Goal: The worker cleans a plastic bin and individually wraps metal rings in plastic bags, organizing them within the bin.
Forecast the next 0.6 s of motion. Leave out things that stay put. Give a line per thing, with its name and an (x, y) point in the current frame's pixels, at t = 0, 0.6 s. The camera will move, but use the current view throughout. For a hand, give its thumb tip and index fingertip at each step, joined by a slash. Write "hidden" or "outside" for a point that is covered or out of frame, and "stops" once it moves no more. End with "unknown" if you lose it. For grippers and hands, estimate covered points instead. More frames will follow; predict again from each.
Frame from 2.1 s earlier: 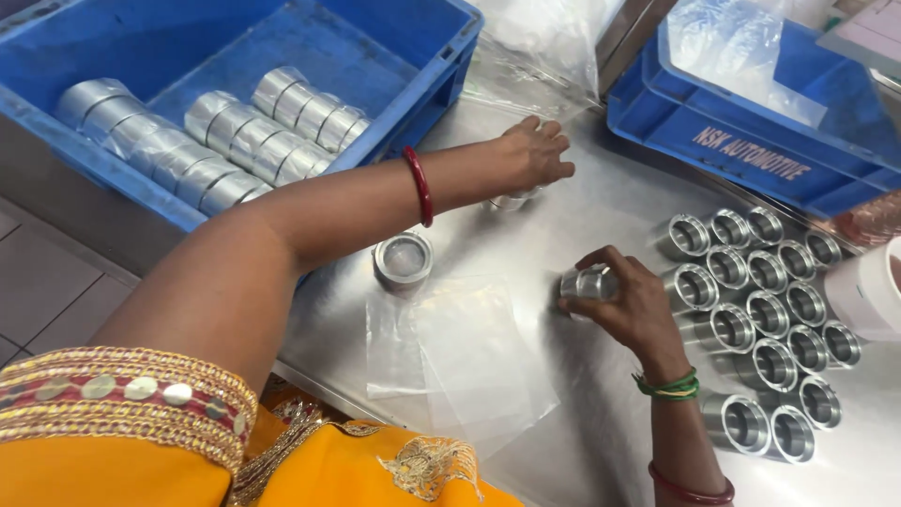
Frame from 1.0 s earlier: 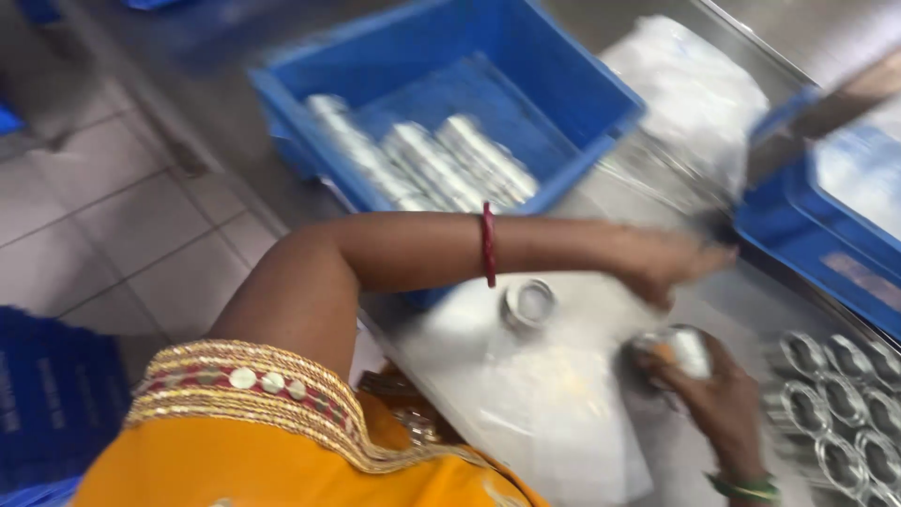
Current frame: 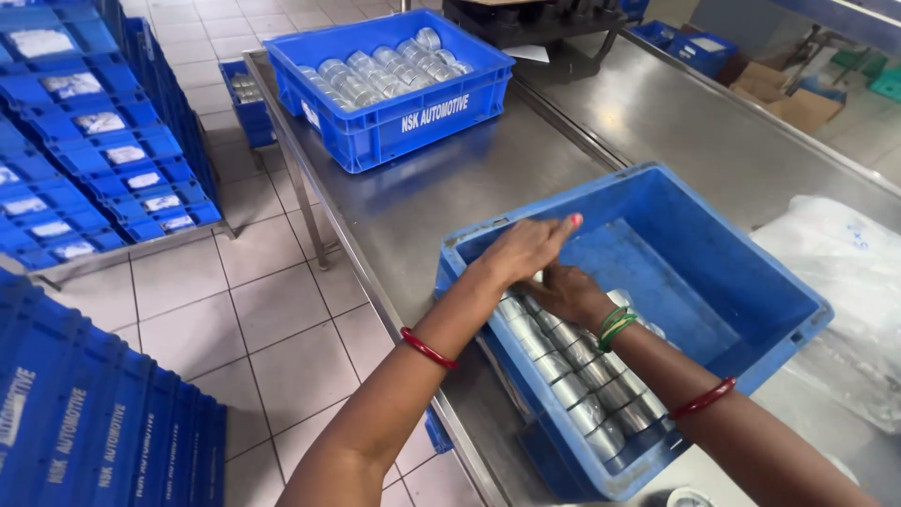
left hand: (568, 212)/(551, 235) (584, 260)/(564, 251)
right hand: (515, 283)/(537, 268) (775, 456)/(799, 413)

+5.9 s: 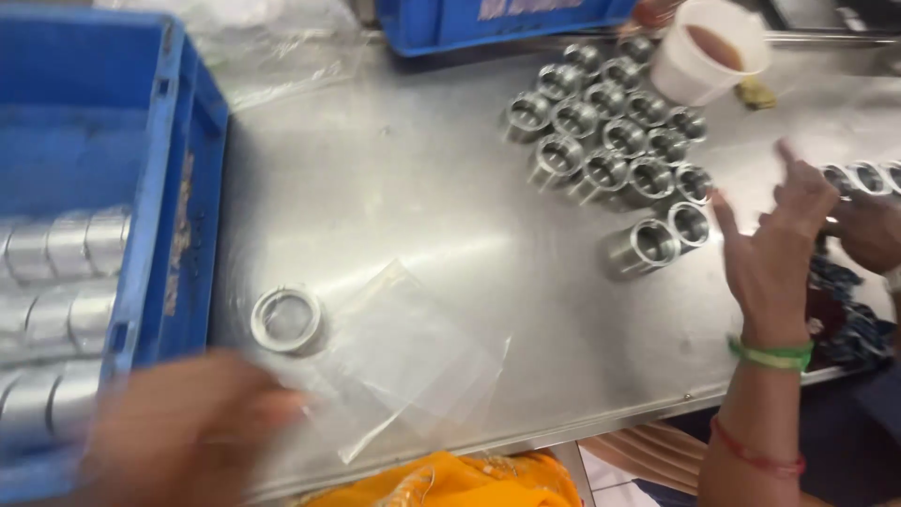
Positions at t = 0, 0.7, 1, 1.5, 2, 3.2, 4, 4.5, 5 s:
shiny metal ring: (646, 245) (646, 245) (566, 286) (534, 293) (529, 292) (472, 383) (497, 324) (410, 222) (410, 222)
shiny metal ring: (686, 225) (686, 225) (590, 229) (506, 225) (506, 225) (506, 225) (506, 225) (486, 216) (558, 339)
small clear plastic bag: (415, 352) (415, 352) (428, 335) (419, 366) (411, 378) (453, 402) (484, 346) (411, 219) (411, 219)
small clear plastic bag: hidden hidden hidden hidden hidden (369, 346) (369, 346) (411, 342) (422, 345)
left hand: (283, 430)/(265, 391) (479, 439)/(472, 363) (484, 359)/(469, 335) (461, 417)/(468, 408) (482, 371)/(471, 366) (495, 358)/(494, 350) (511, 408)/(491, 345) (473, 381)/(478, 356) (482, 375)/(465, 370)
right hand: (708, 234)/(743, 192) (658, 224)/(722, 200) (567, 240)/(623, 186) (513, 322)/(536, 251) (511, 315)/(531, 256) (466, 369)/(479, 333) (499, 306)/(522, 273) (457, 215)/(465, 190) (529, 349)/(548, 288)

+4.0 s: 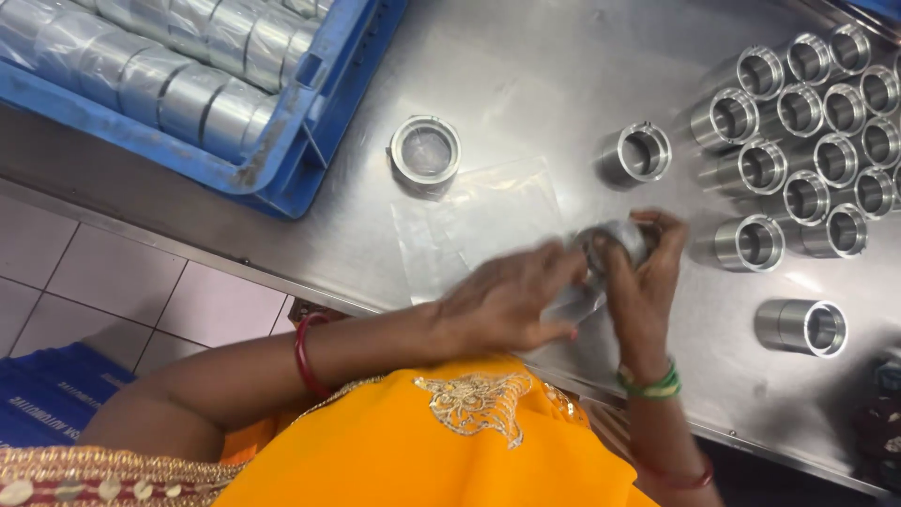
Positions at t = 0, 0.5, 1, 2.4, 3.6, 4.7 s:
shiny metal ring: (614, 246) (565, 104) stops
shiny metal ring: (636, 155) (605, 143) (637, 292) (578, 287) (611, 272) (624, 140)
shiny metal ring: (750, 244) (750, 244) (750, 244) (750, 244) (750, 244) (659, 268)
small clear plastic bag: (602, 261) (566, 102) stops
small clear plastic bag: (486, 218) (500, 234) (510, 242) (551, 280) (613, 272) (626, 138)
small clear plastic bag: hidden hidden hidden (491, 209) (491, 209) (519, 240)
left hand: (570, 337)/(575, 271) (528, 301)/(541, 280) (541, 299)/(524, 288) (549, 268)/(531, 278) (591, 314)/(575, 261) (547, 317)/(532, 295)
right hand: (592, 237)/(629, 213) (579, 127)/(599, 104) (612, 289)/(648, 240) (575, 272)/(587, 266) (562, 298)/(613, 261) (623, 277)/(683, 239)

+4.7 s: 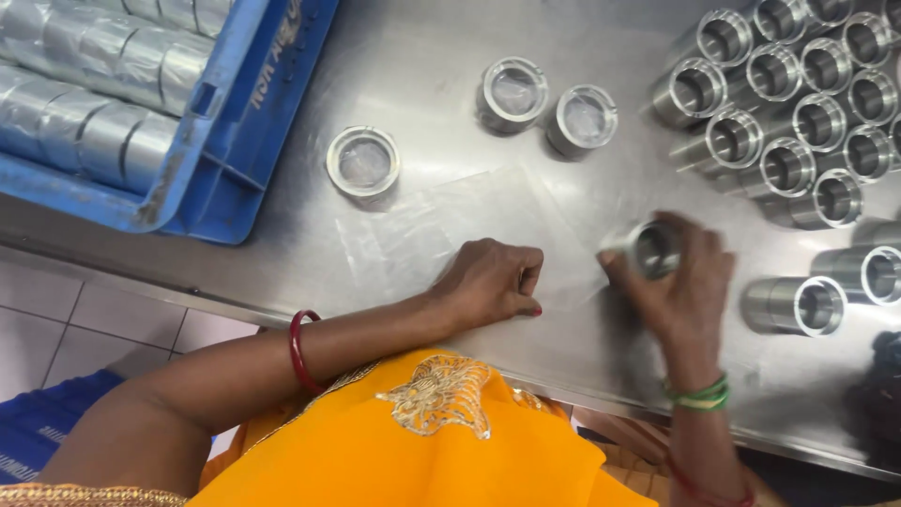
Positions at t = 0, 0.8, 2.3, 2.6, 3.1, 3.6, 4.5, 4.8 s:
shiny metal ring: (646, 251) (613, 264) (599, 190) stops
shiny metal ring: (804, 306) (804, 306) (804, 306) (773, 325) (602, 266) (544, 265) (557, 256) (576, 250)
small clear plastic bag: (500, 237) (592, 258) (603, 188) stops
small clear plastic bag: hidden (429, 228) (429, 228) (429, 228) (432, 241) (439, 238) (454, 229) (449, 218)
left hand: (538, 311)/(521, 291) (604, 244)/(590, 235) (509, 254)/(501, 239) (524, 287)/(508, 242) (490, 259)/(491, 258) (501, 251)/(501, 247) (509, 319)/(524, 278) (497, 273)/(496, 268)
right hand: (616, 263)/(672, 218) (569, 266)/(609, 236) (745, 222)/(774, 213) (738, 310)/(795, 301) (590, 282)/(646, 234) (551, 281)/(604, 230) (556, 275)/(614, 221) (570, 269)/(628, 224)

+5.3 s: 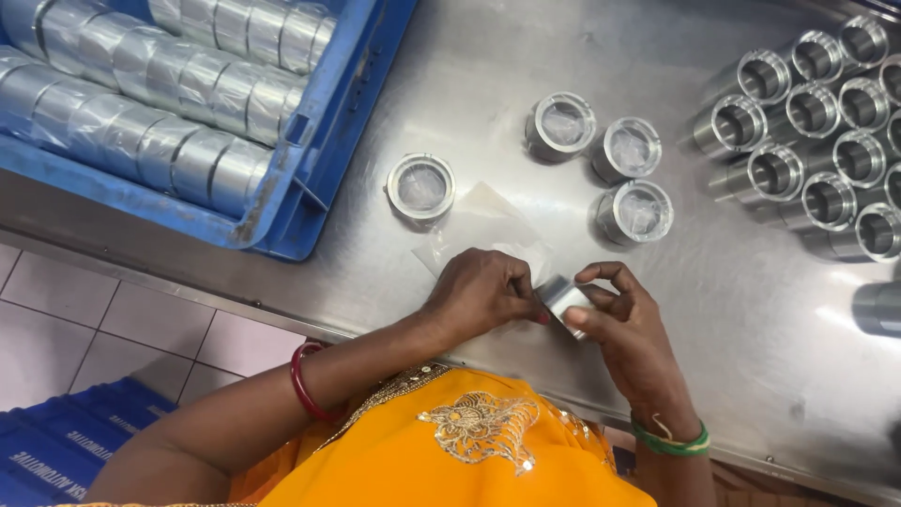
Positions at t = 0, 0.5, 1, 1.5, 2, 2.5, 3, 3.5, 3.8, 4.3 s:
wrapped metal ring: (421, 189) (421, 189) (421, 189) (421, 189) (421, 189) (430, 229) hidden hidden hidden hidden
shiny metal ring: (560, 127) (560, 127) (560, 127) (560, 127) (560, 127) (560, 127) (560, 127) (544, 145) (526, 176) (475, 242)
shiny metal ring: (567, 303) (554, 285) (571, 274) (568, 282) (525, 200) (510, 221) (504, 274) (449, 216) (454, 214) (446, 256)
small clear plastic bag: (562, 124) (562, 124) (562, 124) (562, 124) (562, 124) (562, 124) (562, 124) (545, 145) (527, 176) (476, 242)
small clear plastic bag: (486, 242) (534, 287) (599, 289) (567, 283) (523, 201) (508, 222) (503, 275) (449, 216) (454, 214) (445, 256)
left hand: (545, 314)/(523, 305) (543, 268)/(527, 262) (572, 306)/(578, 249) (561, 307)/(546, 268) (437, 249)/(410, 175) (444, 274)/(428, 199) (510, 312)/(528, 217) (457, 255)/(438, 191) (461, 251)/(437, 190) (461, 289)/(472, 210)
right hand: (581, 317)/(584, 274) (569, 262)/(580, 265) (570, 296)/(582, 274) (544, 311)/(576, 267) (514, 184)/(527, 181) (521, 223)/(511, 187) (515, 257)/(515, 198) (505, 189)/(525, 128) (490, 192)/(508, 167) (452, 251)/(481, 183)

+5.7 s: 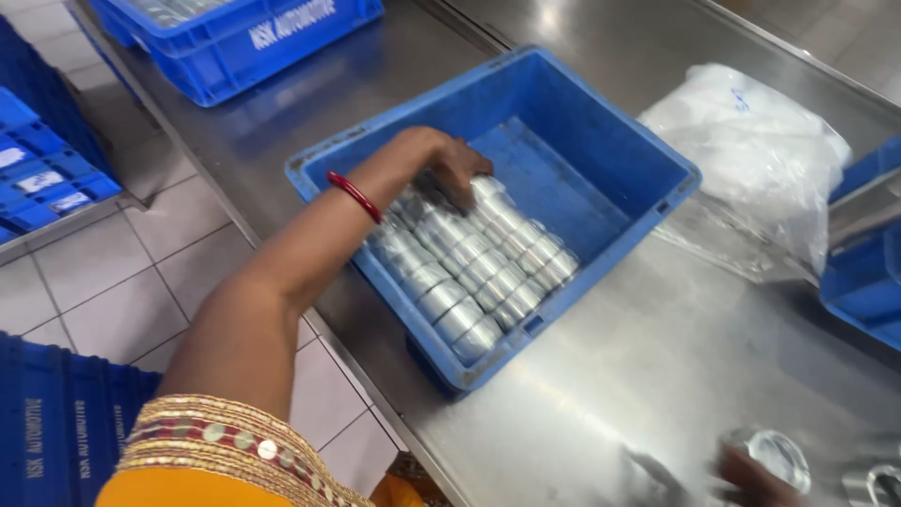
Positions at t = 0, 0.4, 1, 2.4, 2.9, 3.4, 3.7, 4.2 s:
shiny metal ring: hidden outside (829, 495) hidden hidden hidden hidden hidden
small clear plastic bag: hidden outside (828, 495) hidden hidden hidden hidden hidden
blue bin of plastic bags: (866, 261) (866, 261) (866, 261) (866, 261) (866, 261) outside outside outside
left hand: (457, 208)/(488, 173) (528, 144)/(520, 150) (732, 435)/(755, 403) (657, 237)/(637, 233) (739, 206)/(734, 171) outside outside outside
right hand: (739, 451)/(728, 443) (803, 498)/(811, 480) (753, 482)/(835, 449) (714, 346)/(702, 322) outside outside outside outside

